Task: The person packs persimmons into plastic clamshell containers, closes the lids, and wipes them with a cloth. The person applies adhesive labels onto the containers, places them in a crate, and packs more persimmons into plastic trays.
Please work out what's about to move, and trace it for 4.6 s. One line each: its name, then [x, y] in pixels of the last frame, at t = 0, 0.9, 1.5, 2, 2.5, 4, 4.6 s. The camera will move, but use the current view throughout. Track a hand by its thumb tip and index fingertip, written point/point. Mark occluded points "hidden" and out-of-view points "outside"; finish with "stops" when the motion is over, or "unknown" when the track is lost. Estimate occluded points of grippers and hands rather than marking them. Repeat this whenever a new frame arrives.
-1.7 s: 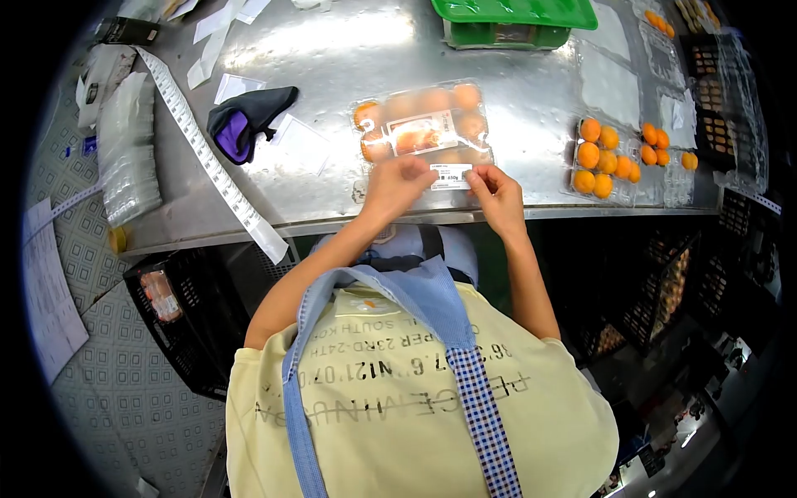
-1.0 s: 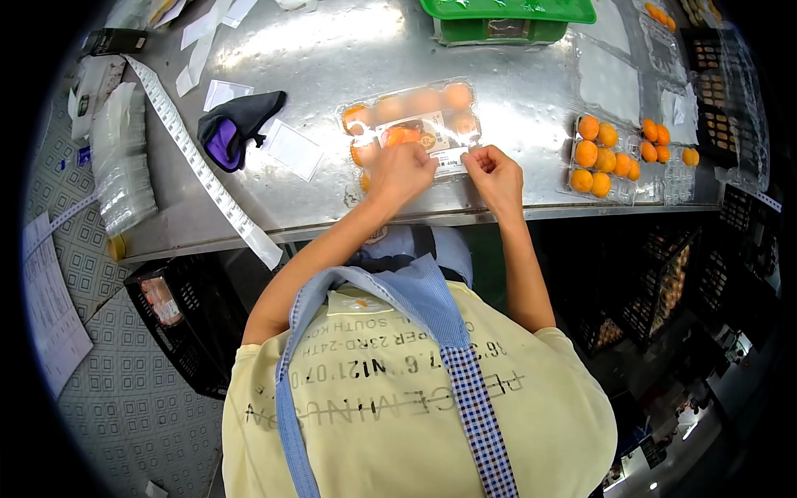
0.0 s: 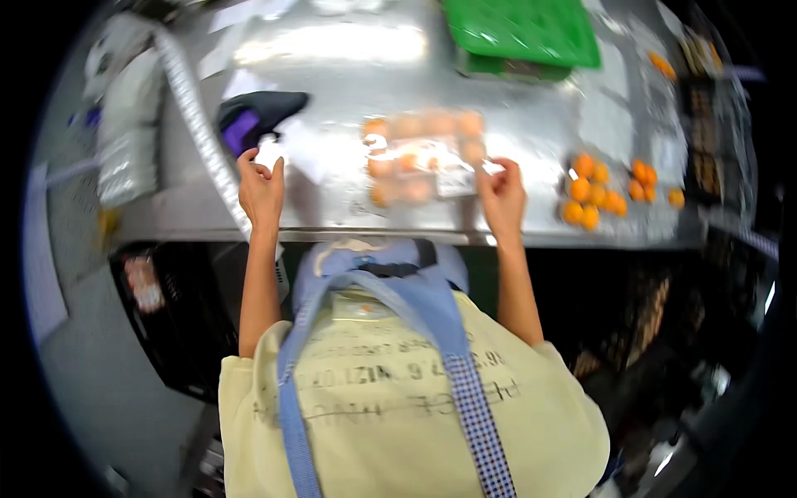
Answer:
clear clamshell of persimmons: [423, 157] [415, 154] [415, 154] [429, 160] [398, 155] [156, 297] [160, 282]
small white adhesive label: [456, 182] [456, 182] [456, 182] [456, 182] [432, 183] [160, 322] hidden
long white label strip: [202, 131] [123, 74] [111, 70] [166, 46] stops
left hand: [281, 161]/[257, 154] [113, 122]/[133, 115] [81, 71]/[93, 68] [306, 145]/[318, 145] [339, 175]/[342, 168] [160, 309]/[153, 304] [158, 293]/[145, 288]
right hand: [484, 176]/[494, 166] [409, 158]/[413, 154] [469, 169]/[480, 165] [481, 180]/[486, 184] [450, 191]/[449, 175] [216, 237]/[210, 222] [230, 131]/[228, 121]

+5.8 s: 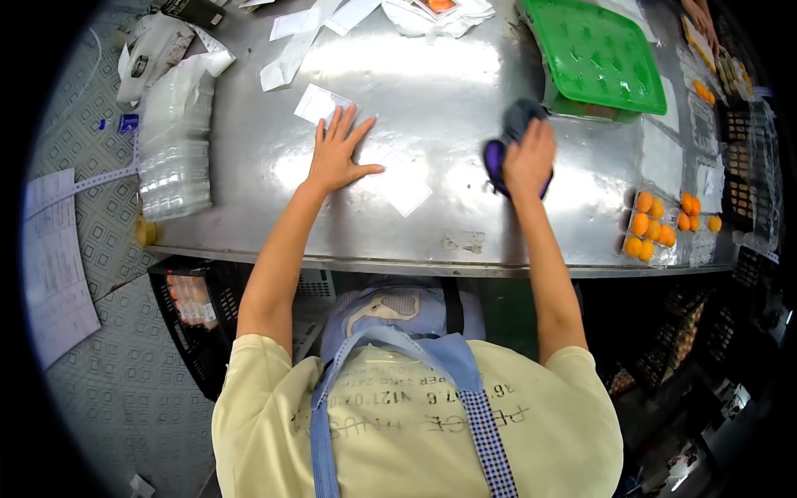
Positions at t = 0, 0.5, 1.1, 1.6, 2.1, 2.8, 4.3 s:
purple and gray cloth: [516, 147] [486, 168] [419, 241] [446, 325] [522, 461] [511, 470] [544, 415]
left hand: [378, 164]/[369, 123] [335, 162]/[329, 136] [396, 237]/[411, 283] [439, 303]/[448, 315] [509, 487]/[521, 483] [495, 478]/[499, 475] [568, 419]/[556, 405]
right hand: [514, 143]/[536, 119] [491, 177]/[486, 150] [427, 263]/[441, 259] [432, 362]/[455, 355] [523, 492]/[561, 472] [533, 481]/[515, 481] [557, 444]/[548, 432]

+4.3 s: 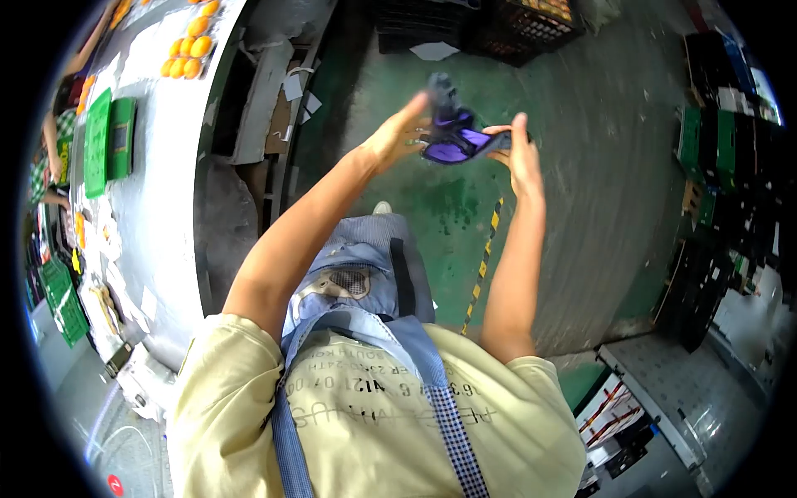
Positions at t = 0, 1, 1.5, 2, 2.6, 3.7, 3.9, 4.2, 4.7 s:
purple and gray cloth: [457, 132] [305, 166] [283, 199] [277, 202] [247, 211] [223, 174] [186, 154] [165, 183] [136, 279]
left hand: [417, 95]/[427, 113] [266, 143]/[271, 131] [275, 178]/[286, 177] [269, 167]/[278, 148] [261, 182]/[256, 153] [223, 188]/[217, 143] [152, 161]/[154, 146] [139, 190]/[157, 179] [139, 271]/[137, 270]
right hand: [517, 114]/[488, 130] [341, 175]/[338, 157] [291, 152]/[288, 177] [263, 157]/[265, 147] [336, 156]/[263, 165] [207, 145]/[206, 142] [168, 136]/[171, 135] [147, 168]/[156, 163] [149, 164]/[158, 167]

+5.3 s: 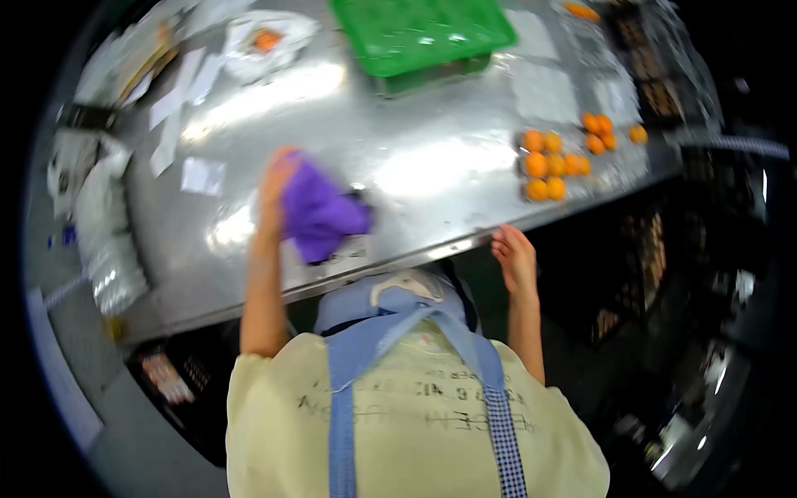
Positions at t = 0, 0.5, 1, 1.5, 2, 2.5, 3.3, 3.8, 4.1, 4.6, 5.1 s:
purple and gray cloth: [320, 209] [254, 237] stops
orange persimmon: [583, 166] [583, 166] [583, 166] [588, 162] [581, 166] [603, 157] [603, 171] [601, 147] [577, 140] [567, 144] [567, 143]
left hand: [285, 165]/[295, 154] [355, 180]/[340, 157] [525, 185]/[515, 172] [540, 183]/[533, 169] [582, 176]/[576, 166] [620, 170]/[608, 143] [620, 184]/[616, 158] [584, 170]/[577, 145] [549, 167]/[543, 153] [542, 173]/[537, 161] [546, 168]/[542, 159]
right hand: [508, 230]/[500, 227] [550, 223]/[544, 219] [595, 186]/[599, 174] [604, 173]/[602, 162] [591, 176]/[592, 157] [617, 168]/[620, 141] [614, 167]/[606, 162] [607, 159]/[611, 137] [589, 151]/[587, 131] [583, 152]/[576, 135] [585, 173]/[585, 151]

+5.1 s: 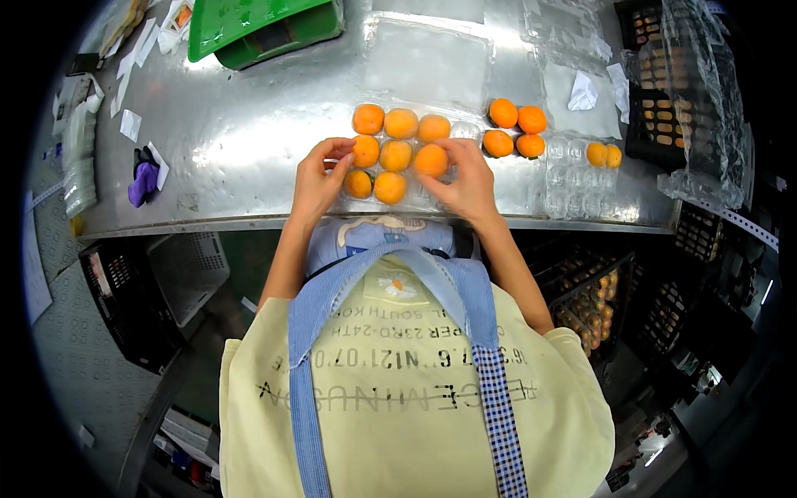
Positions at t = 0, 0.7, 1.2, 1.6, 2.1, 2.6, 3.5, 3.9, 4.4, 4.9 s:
orange persimmon: [431, 161] [467, 160] [471, 157] [477, 154] [439, 163] [424, 163] hidden hidden hidden [426, 162]
left hand: [351, 156]/[351, 142] [354, 160]/[354, 146] [355, 163]/[355, 148] [354, 162]/[356, 148] [354, 163]/[356, 150] [326, 171]/[329, 159] [294, 181]/[298, 171] [329, 187]/[334, 176] [341, 192]/[344, 180] [344, 190]/[346, 174]
right hand: [430, 174]/[437, 141] [490, 152]/[462, 145] [498, 148]/[462, 147] [501, 149]/[469, 146] [436, 178]/[446, 144] [429, 174]/[424, 148] [396, 168]/[396, 146] [400, 174]/[399, 149] [401, 175]/[398, 148] [398, 176]/[400, 138]

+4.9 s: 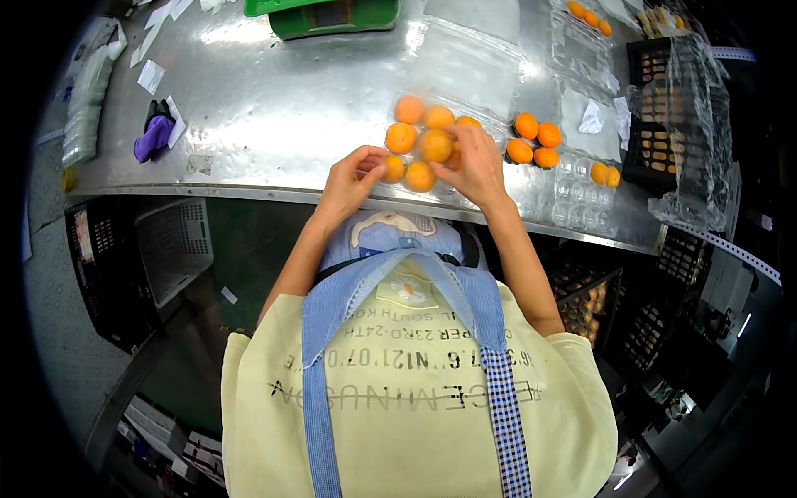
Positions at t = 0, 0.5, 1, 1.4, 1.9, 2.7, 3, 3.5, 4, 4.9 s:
yellow-orange persimmon: [435, 146] [425, 150] [432, 164] [432, 165] [534, 141] hidden hidden hidden hidden hidden
yellow-orange persimmon: [438, 118] [438, 118] [438, 118] [438, 118] [438, 118] [439, 119] [440, 120] [411, 147] [417, 163] [389, 156]
left hand: [386, 168]/[388, 154] [432, 168]/[425, 128] [431, 178]/[433, 147] [440, 187]/[435, 146] [425, 160]/[422, 130] [375, 141]/[374, 130] [383, 139]/[382, 128] [392, 119]/[420, 136] [405, 133]/[430, 151] [372, 113]/[415, 135]
right hand: [439, 162]/[449, 128] [438, 176]/[464, 138] [417, 167]/[436, 140] [441, 160]/[438, 151] [548, 140]/[542, 133] [446, 135]/[454, 104] [444, 131]/[449, 104] [412, 167]/[436, 110] [434, 139]/[424, 138] [438, 144]/[424, 143]

